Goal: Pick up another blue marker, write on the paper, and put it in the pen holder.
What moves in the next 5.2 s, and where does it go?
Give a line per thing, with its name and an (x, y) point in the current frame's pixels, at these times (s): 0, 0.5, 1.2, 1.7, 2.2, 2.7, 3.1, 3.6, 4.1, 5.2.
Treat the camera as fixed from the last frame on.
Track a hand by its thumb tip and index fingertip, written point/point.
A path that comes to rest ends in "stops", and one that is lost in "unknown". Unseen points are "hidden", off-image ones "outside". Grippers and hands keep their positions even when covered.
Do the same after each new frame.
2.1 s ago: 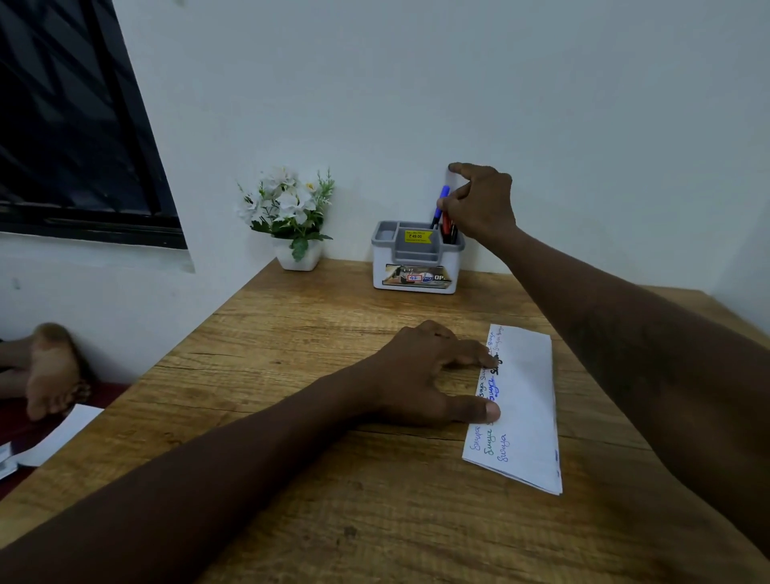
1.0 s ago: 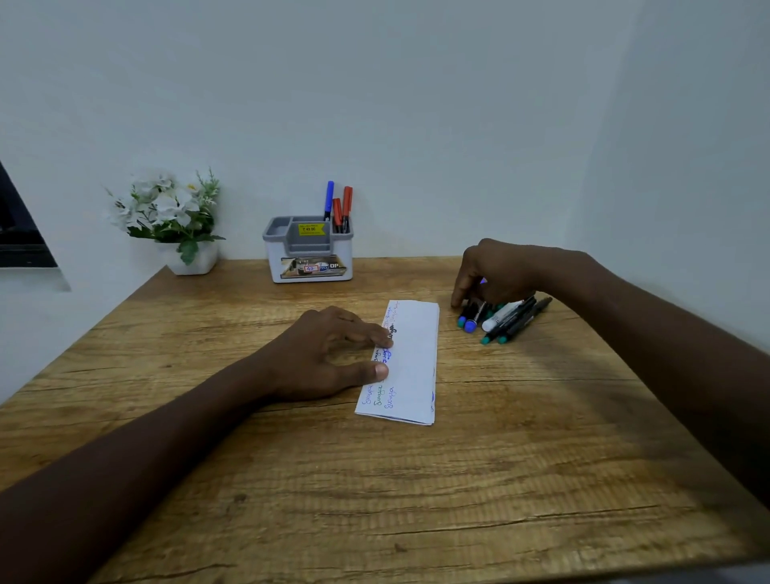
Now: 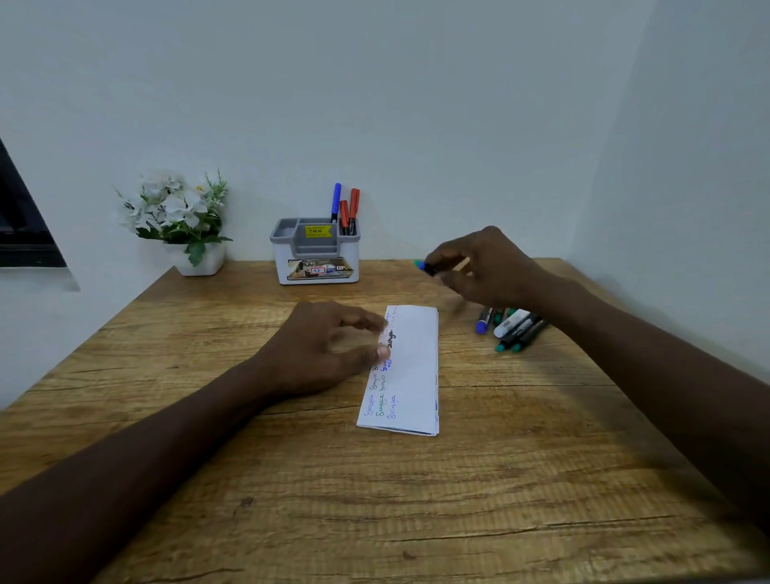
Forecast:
thin blue marker: (434, 269) (396, 263) (470, 293) (437, 321) (427, 324) (426, 324) (427, 321) (426, 319) (427, 316) (437, 304)
left hand: (386, 348)/(387, 322) (362, 293)/(372, 308) (353, 308)/(332, 347) (373, 393)/(363, 370) (377, 390)/(378, 366) (374, 390)/(373, 365) (374, 389)/(373, 364) (376, 392)/(378, 369) (377, 393)/(378, 372) (366, 325)/(375, 336)
right hand: (439, 277)/(426, 267) (382, 257)/(389, 292) (420, 295)/(428, 326) (405, 361)/(404, 363) (401, 368)/(401, 371) (400, 365)/(402, 368) (400, 362)/(402, 366) (400, 357)/(404, 363) (399, 353)/(403, 359) (443, 291)/(417, 301)

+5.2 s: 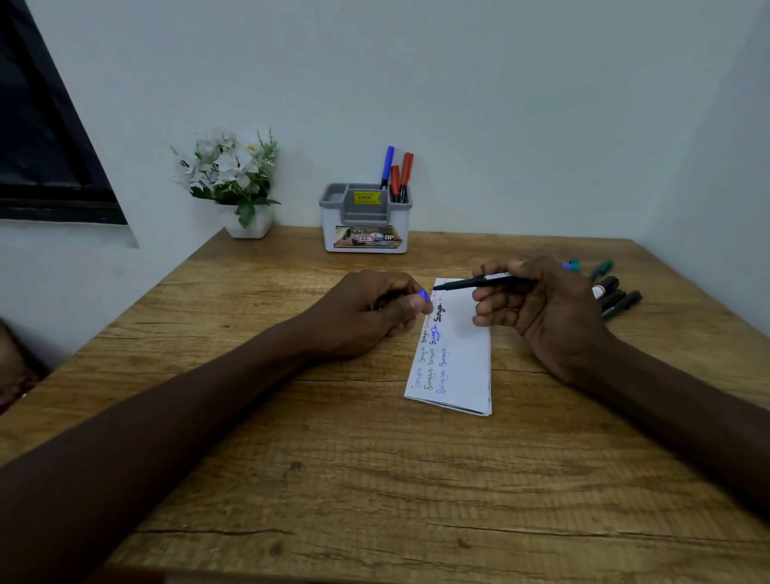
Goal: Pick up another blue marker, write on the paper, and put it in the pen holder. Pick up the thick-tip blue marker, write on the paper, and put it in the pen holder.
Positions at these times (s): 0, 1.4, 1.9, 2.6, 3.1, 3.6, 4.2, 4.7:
thin blue marker: (503, 279) (448, 174) (389, 140) (389, 168) stops
thick blue permanent marker: (548, 285) (548, 285) (548, 285) (548, 285) (548, 285) (529, 254) (481, 259) (566, 249)
left hand: (419, 298)/(428, 310) (422, 302)/(416, 275) (440, 346)/(445, 314) (432, 339)/(441, 313) (438, 342)/(458, 322) (441, 319)/(443, 291) (441, 282)/(438, 304) (416, 281)/(403, 322)
right hand: (508, 267)/(477, 276) (445, 194)/(463, 113) (394, 137)/(398, 88) (425, 173)/(420, 173) (554, 276)/(525, 285) (523, 259)/(504, 250) (467, 221)/(462, 282) (503, 250)/(499, 282)

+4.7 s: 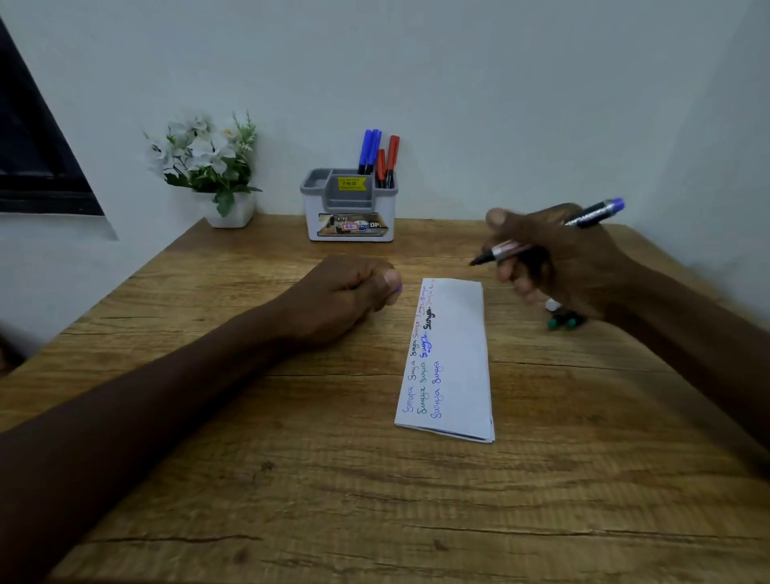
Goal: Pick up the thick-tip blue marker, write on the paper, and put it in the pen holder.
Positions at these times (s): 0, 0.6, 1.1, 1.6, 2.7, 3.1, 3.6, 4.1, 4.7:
thick blue permanent marker: (547, 232) (476, 286) (476, 289) (475, 286) (479, 279) (478, 278) (488, 258) (462, 263) (431, 285)
left hand: (397, 270)/(384, 313) (418, 360)/(403, 334) (417, 364)/(387, 336) (419, 364)/(393, 336) (425, 368)/(393, 337) (420, 366)/(401, 344) (403, 271)/(389, 309) (405, 290)/(409, 271) (400, 293)/(404, 273)
right hand: (487, 236)/(483, 270) (441, 331)/(449, 336) (441, 336)/(448, 336) (441, 330)/(449, 333) (447, 322)/(455, 329) (440, 317)/(450, 323) (445, 283)/(452, 273) (478, 250)/(449, 259) (454, 286)/(443, 285)

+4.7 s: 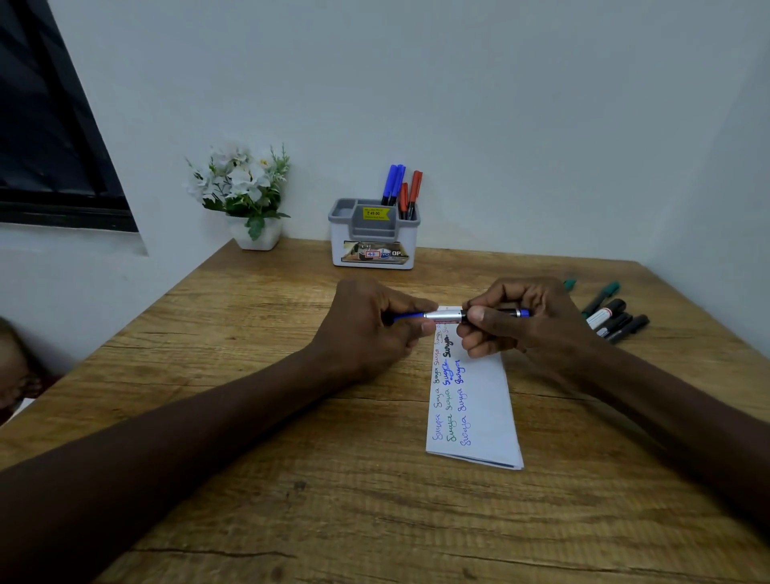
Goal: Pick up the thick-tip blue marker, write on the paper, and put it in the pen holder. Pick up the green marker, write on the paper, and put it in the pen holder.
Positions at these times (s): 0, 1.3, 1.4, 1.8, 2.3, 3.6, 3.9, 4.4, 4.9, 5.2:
thick blue permanent marker: (456, 315) (368, 156) (359, 156) (341, 190) stops
thin green marker: (568, 285) hidden hidden hidden hidden (486, 261) (493, 288) (508, 306) (507, 298) (559, 270)
left hand: (424, 322)/(427, 303) (439, 354)/(444, 317) (443, 353)/(449, 313) (445, 367)/(450, 327) (444, 365)/(453, 326) (448, 309)/(455, 307) (443, 301)/(451, 318) (444, 308)/(434, 348) (438, 306)/(444, 316) (414, 289)/(415, 322)
right hand: (477, 318)/(466, 316) (368, 163)/(386, 113) (359, 163)/(377, 115) (356, 180)/(357, 167) (405, 209)/(406, 208) (503, 240)/(506, 219) (474, 249)/(469, 316) (456, 293)/(453, 344) (471, 283)/(456, 327) (515, 257)/(492, 286)

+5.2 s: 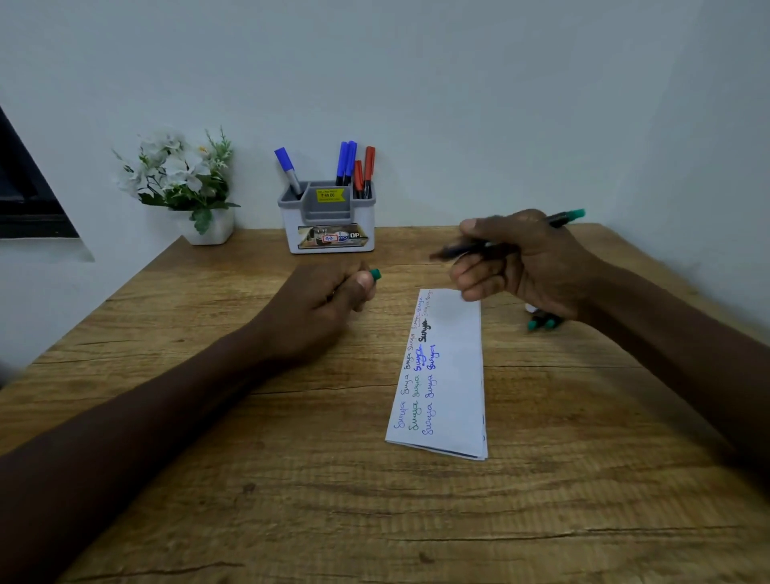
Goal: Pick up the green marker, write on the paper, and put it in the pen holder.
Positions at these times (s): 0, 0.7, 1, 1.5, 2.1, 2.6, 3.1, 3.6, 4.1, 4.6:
thin green marker: (508, 236) (467, 274) (464, 277) (462, 275) (460, 270) (459, 268) (460, 266) (469, 239) (441, 253) (422, 269)
left hand: (365, 270)/(370, 304) (414, 367)/(378, 341) (416, 367)/(376, 341) (419, 367)/(382, 339) (418, 367)/(381, 339) (417, 369)/(378, 340) (416, 368)/(377, 339) (381, 273)/(396, 308) (383, 286)/(390, 280) (386, 290)/(393, 286)
right hand: (465, 227)/(446, 260) (438, 313)/(443, 320) (434, 315)/(439, 322) (436, 313)/(442, 321) (436, 310)/(442, 318) (435, 305)/(440, 315) (434, 302)/(440, 312) (426, 262)/(440, 254) (453, 242)/(427, 256) (432, 265)/(432, 265)

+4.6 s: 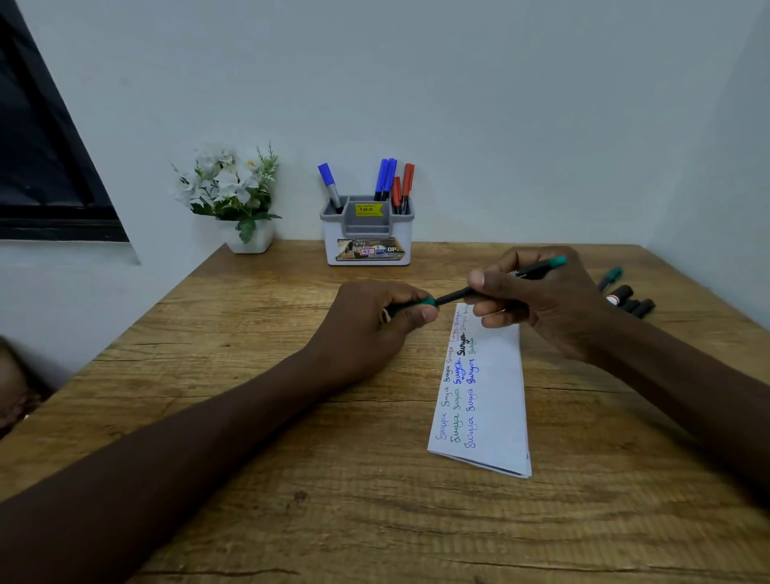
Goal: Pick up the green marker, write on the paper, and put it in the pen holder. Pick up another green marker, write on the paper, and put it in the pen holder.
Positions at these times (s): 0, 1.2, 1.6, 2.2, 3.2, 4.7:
thin green marker: (478, 288) (429, 257) (446, 148) (401, 181) (408, 193) (408, 193)
thin green marker: (609, 279) (609, 279) hidden hidden hidden (488, 255)
left hand: (429, 306)/(434, 302) (413, 271)/(384, 203) (458, 359)/(463, 320) (454, 357)/(460, 324) (476, 349)/(486, 324) (445, 292)/(445, 280)
right hand: (479, 283)/(478, 283) (441, 276)/(432, 261) (446, 166)/(483, 104) (409, 195)/(409, 163) (534, 265)/(529, 260) (497, 231)/(488, 227)

